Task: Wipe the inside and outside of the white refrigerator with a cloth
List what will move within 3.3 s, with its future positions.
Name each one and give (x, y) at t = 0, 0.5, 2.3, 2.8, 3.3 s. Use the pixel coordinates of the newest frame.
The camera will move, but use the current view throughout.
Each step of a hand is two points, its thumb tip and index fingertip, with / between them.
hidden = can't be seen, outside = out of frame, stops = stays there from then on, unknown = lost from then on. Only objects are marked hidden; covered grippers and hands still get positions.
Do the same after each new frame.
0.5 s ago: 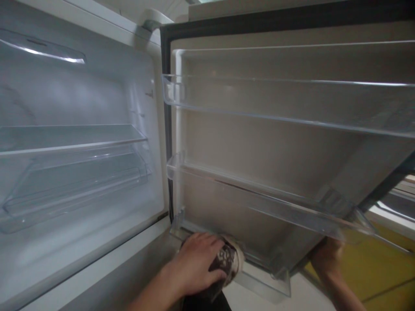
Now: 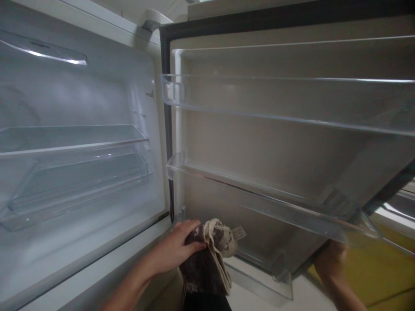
brown and cream patterned cloth: (207, 256) (206, 257) (131, 287) (127, 288) (195, 250)
left hand: (206, 246)/(205, 237) (206, 241)/(204, 237) (134, 298)/(141, 267) (117, 291)/(119, 266) (172, 245)/(173, 222)
right hand: (331, 225)/(318, 227) (240, 270)/(240, 244) (134, 266)/(145, 239) (144, 268)/(152, 257) (209, 212)/(203, 192)

